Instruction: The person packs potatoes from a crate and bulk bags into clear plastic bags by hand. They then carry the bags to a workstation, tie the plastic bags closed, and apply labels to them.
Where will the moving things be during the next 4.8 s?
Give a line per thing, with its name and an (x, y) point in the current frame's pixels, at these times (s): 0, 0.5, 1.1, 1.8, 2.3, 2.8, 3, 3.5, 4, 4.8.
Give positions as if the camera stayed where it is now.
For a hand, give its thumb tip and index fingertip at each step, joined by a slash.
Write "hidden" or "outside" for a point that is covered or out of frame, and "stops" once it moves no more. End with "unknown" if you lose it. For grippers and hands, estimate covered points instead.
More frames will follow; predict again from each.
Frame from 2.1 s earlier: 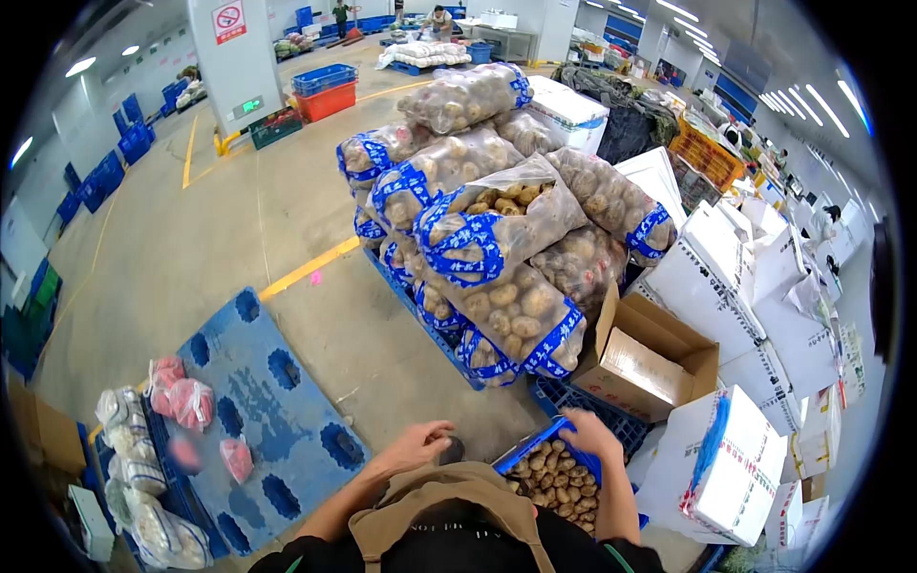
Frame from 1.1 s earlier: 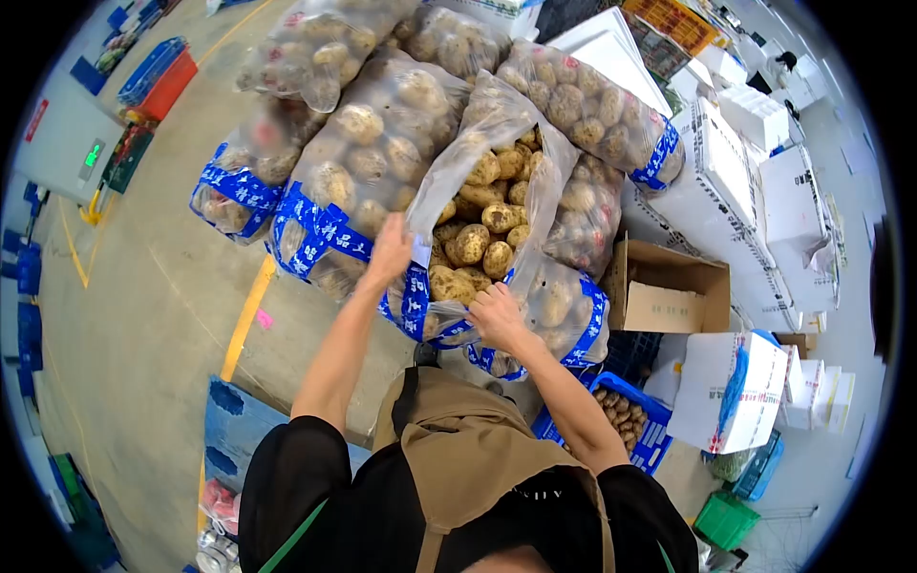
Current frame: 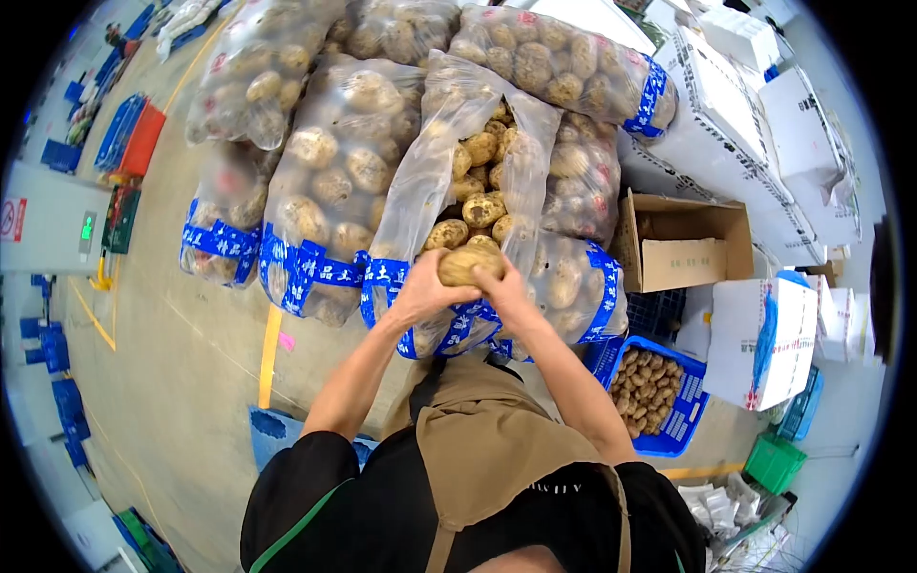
long large potato: (470, 266) (488, 272) (482, 323) (508, 343) (501, 345) (521, 373) (530, 394) (549, 421) (622, 556) outside
oval muddy potato: hidden (444, 274) (475, 254) (528, 283) (518, 289) (554, 323) (568, 347) (585, 378) (653, 535) outside
dark-speckled potato: hidden hidden hidden (424, 203) (481, 282) (518, 306) (534, 328) (558, 359) (653, 525) outside
oval yellow-brown potato: hidden hidden hidden hidden hidden (453, 180) (447, 200) (466, 269) (635, 450) outside
left hand: (478, 294)/(452, 257) (460, 259)/(480, 226) (465, 272)/(461, 233) (450, 237)/(434, 211) (467, 230)/(467, 224) (466, 186)/(466, 189) (440, 198)/(448, 198) (455, 297)/(465, 269) (625, 466)/(632, 443) outside
right hand: (476, 267)/(480, 250) (483, 240)/(490, 222) (508, 270)/(480, 276) (558, 298)/(508, 277) (542, 296)/(499, 287) (576, 336)/(534, 314) (582, 362)/(545, 336) (590, 396)/(563, 380) (648, 549)/(649, 526) outside

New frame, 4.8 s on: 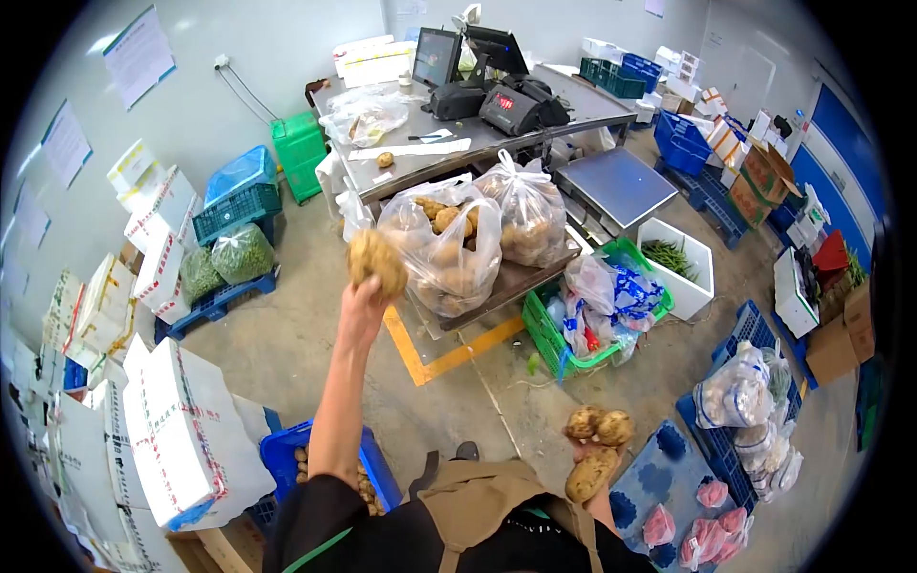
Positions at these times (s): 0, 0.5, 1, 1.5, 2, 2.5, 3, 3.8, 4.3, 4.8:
long large potato: (592, 474) (608, 339) (574, 237) (542, 192) (500, 175) (510, 220) (567, 200) (597, 210) (603, 213) (605, 228)
oval muddy potato: (615, 428) (619, 301) (573, 205) (539, 165) (489, 149) (494, 190) (564, 176) (601, 187) (610, 191) (614, 207)
dark-speckled potato: (583, 423) (593, 300) (551, 209) (514, 170) (463, 158) (470, 196) (543, 178) (578, 186) (589, 189) (591, 203)
oval yellow-brown potato: (375, 264) (449, 219) (422, 219) stops
clear plastic bag of potatoes with white handles: (521, 212) (521, 212) (521, 212) (521, 212) (521, 212) (521, 212) (517, 205) (520, 207) (525, 200) (530, 190)
left hand: (375, 279)/(380, 257) (444, 218)/(451, 220) (425, 220)/(414, 220) (458, 202)/(447, 206) (471, 206)/(466, 211) (485, 210)/(480, 213) (515, 165)/(512, 163) (519, 165)/(516, 164) (524, 168)/(521, 166) (524, 164)/(524, 166)
right hand: (631, 441)/(607, 413) (635, 303)/(606, 291) (587, 205)/(556, 204) (556, 165)/(526, 165) (507, 148)/(474, 153) (510, 188)/(484, 203) (580, 176)/(548, 177) (613, 193)/(587, 186) (622, 194)/(596, 188) (625, 209)/(599, 205)

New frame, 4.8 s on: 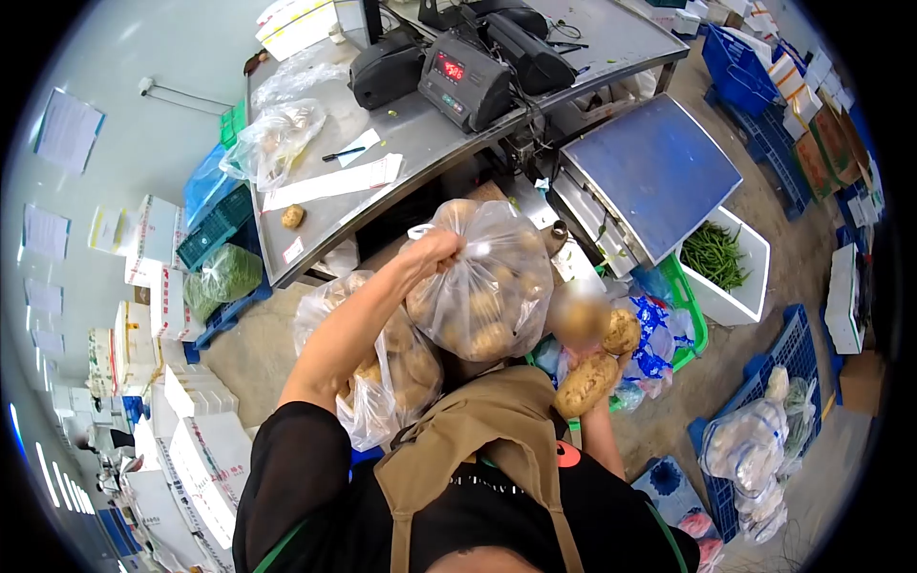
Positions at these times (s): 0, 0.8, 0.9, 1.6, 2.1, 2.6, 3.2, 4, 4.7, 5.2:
long large potato: (586, 384) (582, 377) (583, 379) (592, 393) (601, 388) (574, 336) (480, 295) (502, 278) hidden hidden
oval muddy potato: (619, 332) (612, 324) (614, 325) (625, 340) (634, 331) (590, 256) (488, 253) (486, 248) hidden hidden
dark-speckled potato: (580, 319) (577, 314) (578, 316) (590, 330) (596, 321) (545, 257) (462, 275) (461, 271) hidden hidden
clear plastic bag of potatoes with white handles: (479, 281) (466, 273) (466, 273) (469, 278) (444, 274) (448, 275) (426, 271) (438, 265) (421, 314) (463, 293)
left hand: (463, 243)/(461, 251) (415, 187)/(418, 175) (406, 202)/(408, 193) (438, 258)/(423, 251) (333, 203)/(321, 194) (435, 237)/(426, 222) (559, 335)/(547, 332) (551, 296)/(547, 283) (491, 267)/(495, 261) (374, 451)/(380, 438)
right hand: (634, 349)/(597, 316) (630, 341)/(591, 308) (631, 344)/(592, 310) (641, 358)/(607, 322) (651, 350)/(610, 313) (624, 278)/(574, 241) (508, 304)/(488, 273) (546, 239)/(537, 215) (549, 304)/(559, 276) (530, 308)/(553, 279)

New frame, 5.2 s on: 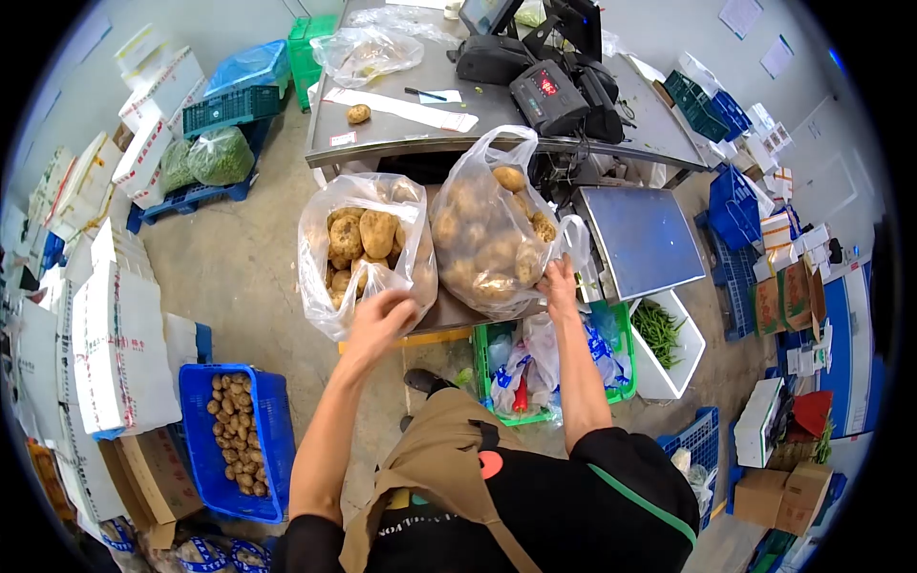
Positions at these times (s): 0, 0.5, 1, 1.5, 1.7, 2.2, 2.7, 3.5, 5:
left hand: (410, 303)/(413, 297) (344, 383)/(349, 381) (371, 343)/(375, 344) (371, 367)/(375, 366) (351, 389)/(356, 388) (342, 506)/(346, 499) outside outside outside
right hand: (549, 262)/(565, 254) (578, 286)/(583, 283) (593, 264)/(580, 254) (595, 256)/(573, 251) (559, 298)/(549, 302) (445, 352)/(448, 352) (335, 477)/(336, 471) outside outside

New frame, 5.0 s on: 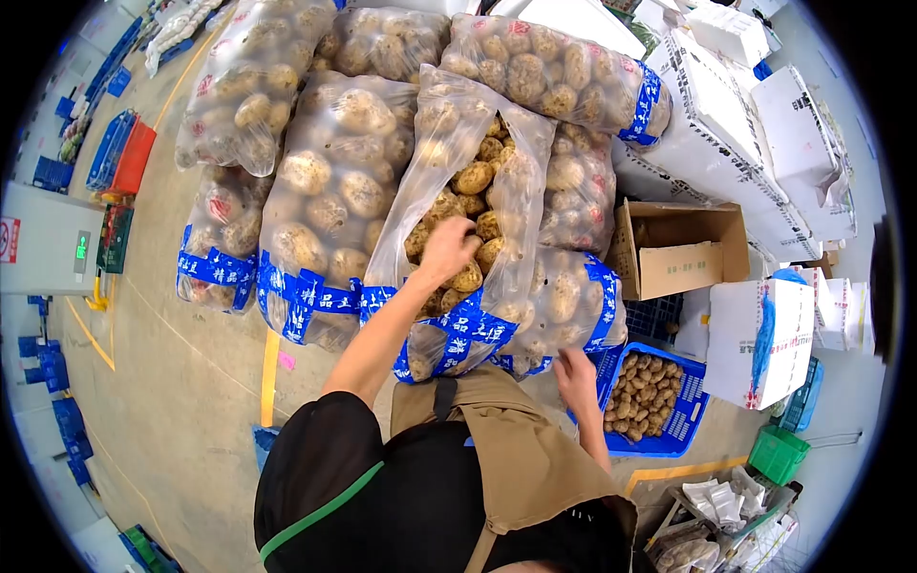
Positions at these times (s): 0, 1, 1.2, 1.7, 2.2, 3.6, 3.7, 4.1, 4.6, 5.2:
round muddy potato: (441, 229) (461, 268) (501, 303) (515, 329) (500, 327) (539, 362) (538, 362) (536, 360) (540, 373) (522, 360)
oblong muddy potato: hidden hidden hidden (477, 227) (472, 229) (549, 312) (547, 313) (548, 311) (554, 324) (531, 308)
left hand: (476, 243)/(471, 225) (472, 296)/(449, 256) (472, 280)/(465, 257) (500, 242)/(489, 211) (469, 245)/(454, 218) (462, 314)/(468, 307) (464, 316)/(469, 308) (418, 241)/(416, 220) (426, 249)/(417, 226) (456, 272)/(449, 273)
right hand: (559, 362)/(562, 351) (470, 275)/(480, 252) (519, 276)/(503, 274) (530, 294)/(510, 287) (505, 278)/(488, 277) (576, 321)/(532, 310) (573, 322)/(529, 312) (572, 322)/(528, 312) (581, 336)/(538, 324) (560, 317)/(508, 307)

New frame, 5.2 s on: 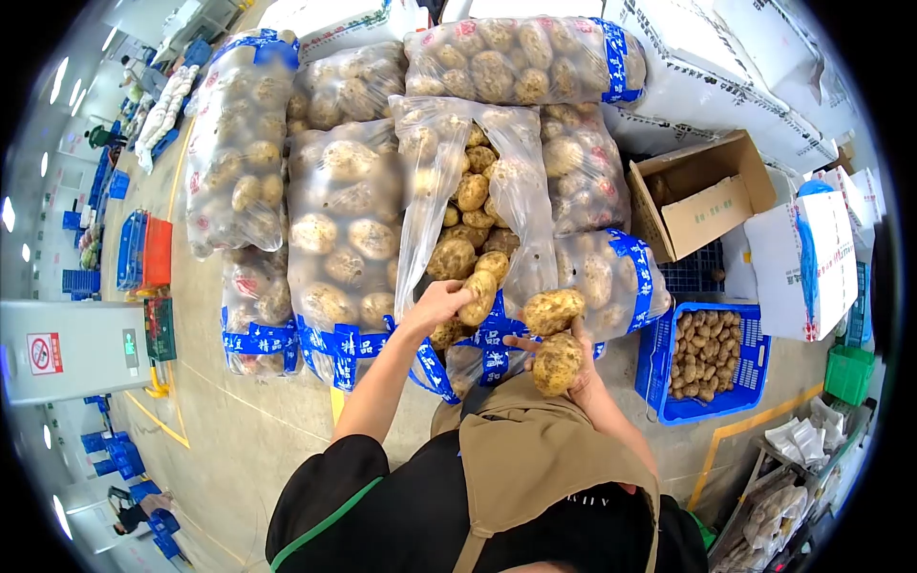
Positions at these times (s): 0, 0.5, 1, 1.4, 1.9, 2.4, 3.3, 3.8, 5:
round muddy potato: (556, 364) (555, 359) (577, 357) (583, 344) (547, 335) (562, 348) (683, 476) (680, 563) hidden
oblong muddy potato: (553, 311) (548, 306) (577, 306) (582, 295) (533, 285) (558, 293) (712, 443) (701, 554) hidden
round pale yellow potato: hidden (431, 180) (436, 181) (450, 213) (494, 289) (526, 295) (703, 425) (711, 538) hidden
large dark muddy potato: (451, 258) (451, 258) (451, 258) (451, 258) (451, 258) (451, 258) (644, 407) (740, 518) hidden
left hand: (473, 294)/(470, 294) (437, 189)/(426, 173) (432, 187)/(435, 165) (457, 211)/(446, 207) (494, 255)/(482, 251) (446, 239)/(444, 204) (641, 415)/(641, 375) (745, 516)/(749, 497) unknown
right hand: (584, 312)/(532, 314) (578, 306)/(527, 315) (605, 311)/(557, 313) (612, 298)/(566, 292) (559, 281)/(518, 295) (584, 301)/(548, 299) (718, 456)/(708, 430) (697, 566)/(708, 541) unknown

